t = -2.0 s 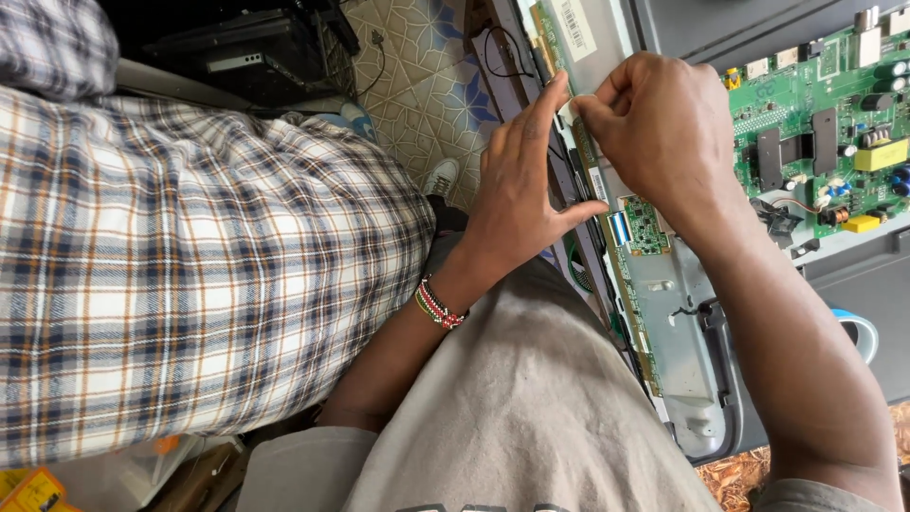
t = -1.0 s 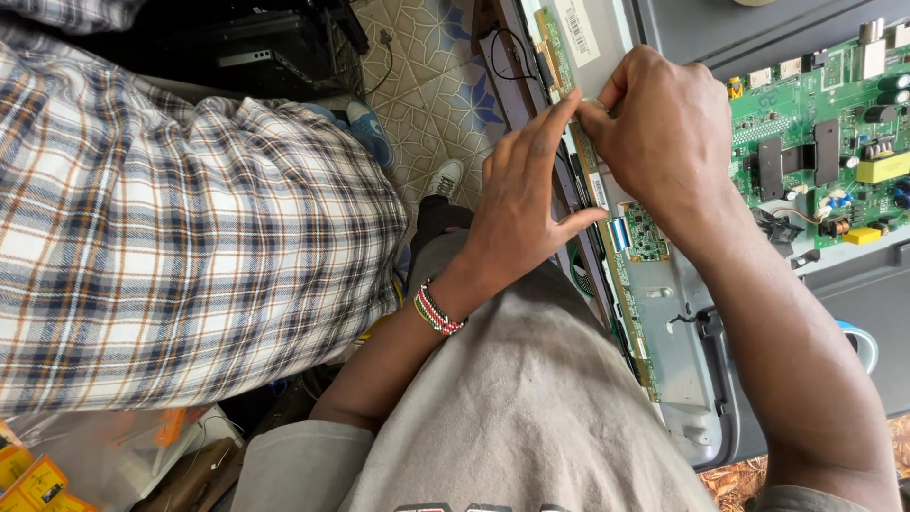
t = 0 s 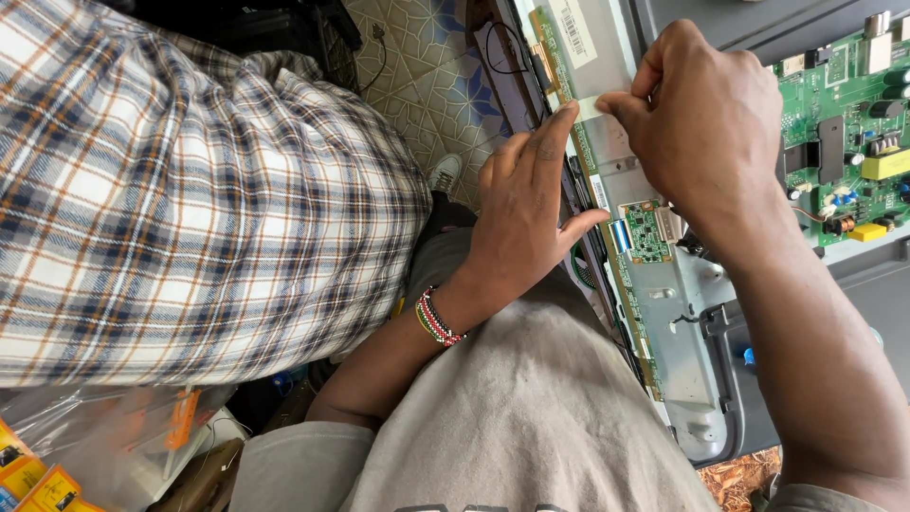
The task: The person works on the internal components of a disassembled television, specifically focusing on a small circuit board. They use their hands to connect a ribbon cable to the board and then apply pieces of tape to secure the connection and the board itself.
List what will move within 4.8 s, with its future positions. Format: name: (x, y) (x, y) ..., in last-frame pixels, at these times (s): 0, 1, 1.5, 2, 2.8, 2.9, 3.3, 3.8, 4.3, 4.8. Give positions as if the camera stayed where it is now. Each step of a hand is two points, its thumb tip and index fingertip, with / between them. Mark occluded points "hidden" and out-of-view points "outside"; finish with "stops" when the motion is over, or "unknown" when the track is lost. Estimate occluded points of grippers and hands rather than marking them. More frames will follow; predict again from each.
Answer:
cream masking tape roll: hidden hidden hidden (793, 96) (755, 295) (748, 310) (761, 328) (740, 308) (753, 237) (889, 259)
short strip of masking tape: hidden hidden hidden hidden hidden hidden hidden hidden (750, 326) outside
left hand: (613, 218)/(569, 112) (612, 233)/(573, 152) (611, 243)/(574, 159) (614, 240)/(577, 158) (737, 359)/(751, 348) (741, 365)/(744, 358) (736, 372)/(740, 371) (731, 363)/(740, 360) (768, 334)/(748, 301) (896, 377)/(891, 321)
right hand: (601, 101)/(649, 93) (751, 66)/(779, 78) unknown

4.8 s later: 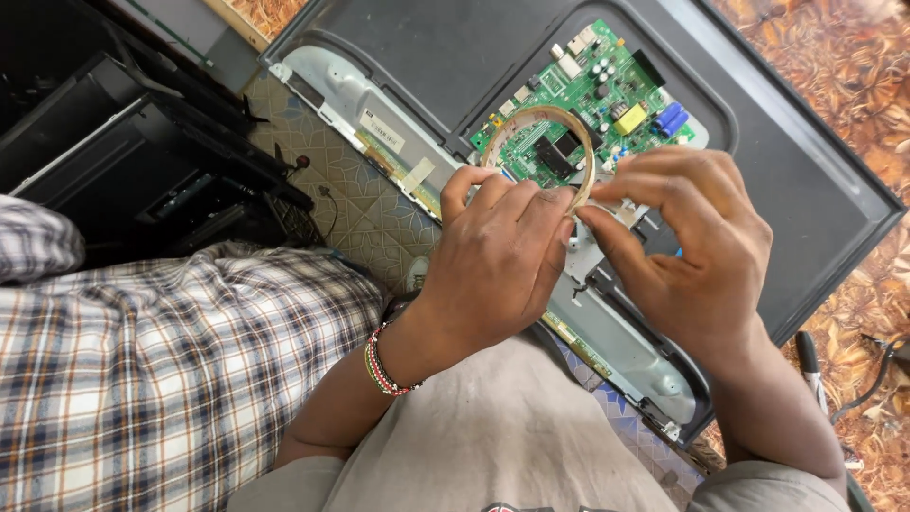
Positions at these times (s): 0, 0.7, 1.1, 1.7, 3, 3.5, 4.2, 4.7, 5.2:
cream masking tape roll: (539, 159) (474, 60) (457, 57) stops
short strip of masking tape: (614, 209) (733, 272) (664, 298) (692, 328) (552, 298) (553, 283) (553, 284) (465, 238) hidden
left hand: (566, 222)/(571, 196) (496, 104)/(499, 112) (597, 189)/(607, 138) (701, 325)/(698, 312) (488, 281)/(433, 239) (499, 268)/(442, 222) (504, 269)/(437, 208) (501, 270)/(433, 210) (500, 295)/(437, 238)
right hand: (572, 214)/(600, 192) (720, 269)/(735, 265) (669, 318)/(672, 293) (693, 346)/(690, 332) (535, 327)/(566, 302) (546, 315)/(572, 285) (547, 317)/(571, 286) (495, 261)/(484, 234) (434, 242)/(413, 217)

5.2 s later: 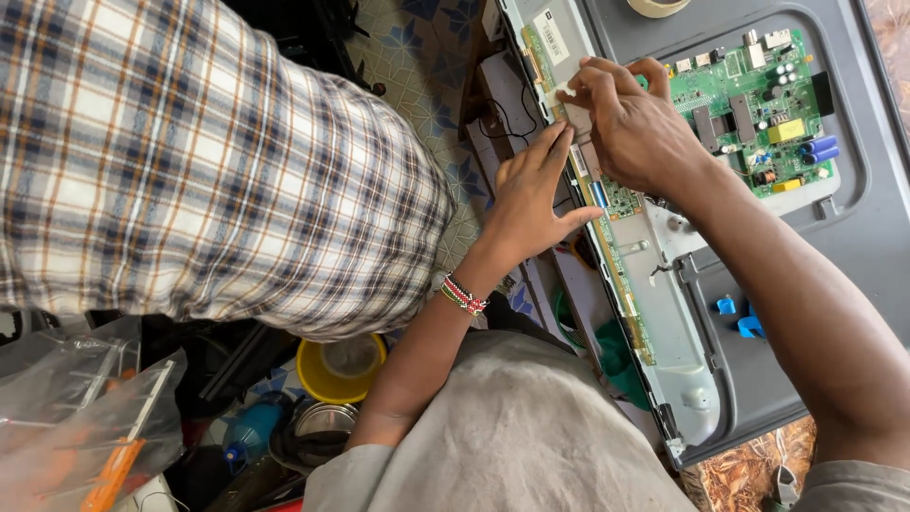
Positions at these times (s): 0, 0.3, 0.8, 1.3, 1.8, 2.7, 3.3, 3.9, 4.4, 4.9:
short strip of masking tape: hidden hidden hidden (627, 82) (717, 301) (679, 238) (755, 293) (714, 295) (717, 291) (673, 294)
left hand: (604, 209)/(571, 129) (594, 224)/(562, 142) (601, 225)/(565, 140) (608, 213)/(571, 133) (615, 210)/(580, 129) (616, 207)/(576, 115) (627, 207)/(588, 111) (628, 218)/(591, 116) (628, 226)/(586, 117) (628, 228)/(586, 117)
right hand: (587, 115)/(579, 82) (592, 114)/(576, 90) (589, 124)/(571, 93) (623, 130)/(644, 88) (652, 331)/(722, 315) (637, 270)/(688, 253) (692, 320)/(757, 310) (666, 327)/(718, 313) (661, 319)/(720, 311) (676, 304)/(685, 304)

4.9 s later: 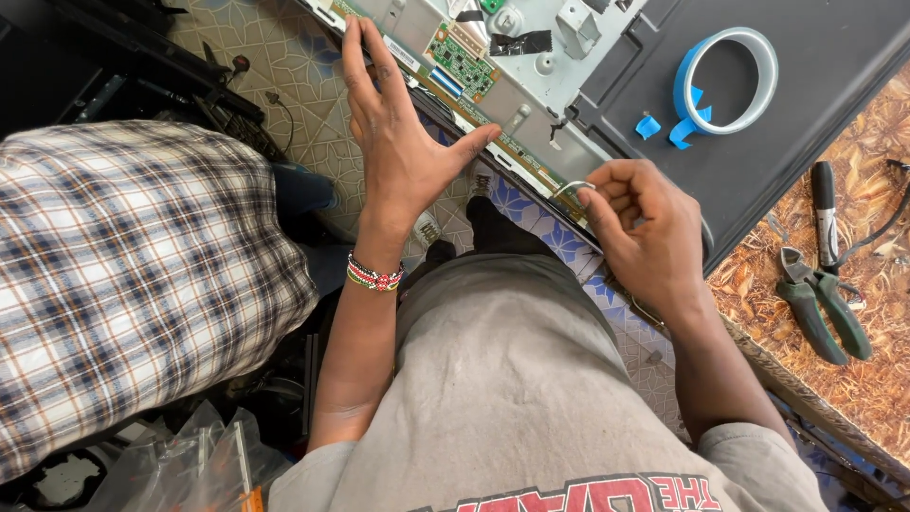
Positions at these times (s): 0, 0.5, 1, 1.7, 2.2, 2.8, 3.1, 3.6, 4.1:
short strip of masking tape: (572, 188) (550, 171) (540, 170) (545, 168) (547, 164) (550, 163) (544, 157) stops
right hand: (583, 193)/(593, 186) (551, 172)/(576, 176) (550, 171)/(576, 176) (539, 178)/(580, 157) (553, 165)/(601, 150) (547, 166)/(603, 145) (561, 170)/(600, 143) (554, 164)/(602, 143) (546, 167)/(595, 141)

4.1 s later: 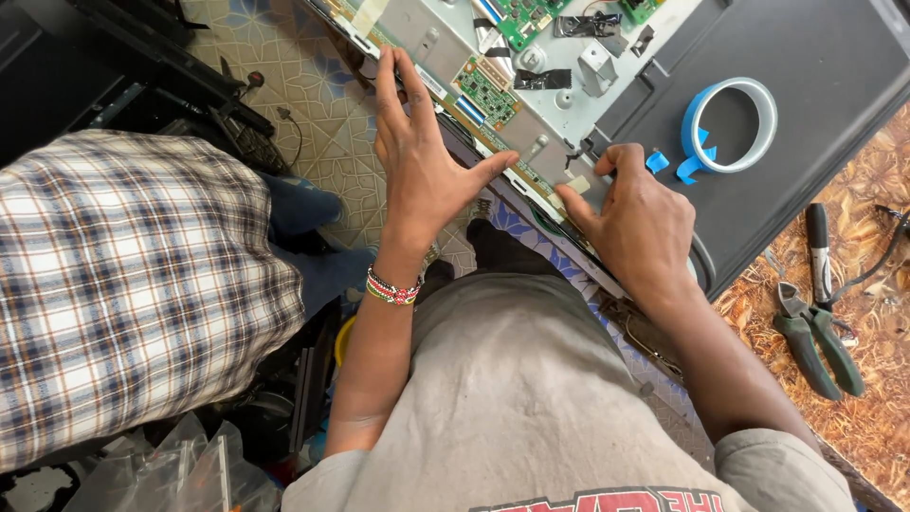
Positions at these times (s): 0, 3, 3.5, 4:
left hand: (522, 148)/(401, 53) (519, 142)/(405, 36) (437, 90)/(356, 52) (377, 45)/(374, 45)
right hand: (562, 193)/(611, 171) outside (484, 79)/(487, 57) (406, 68)/(441, 42)

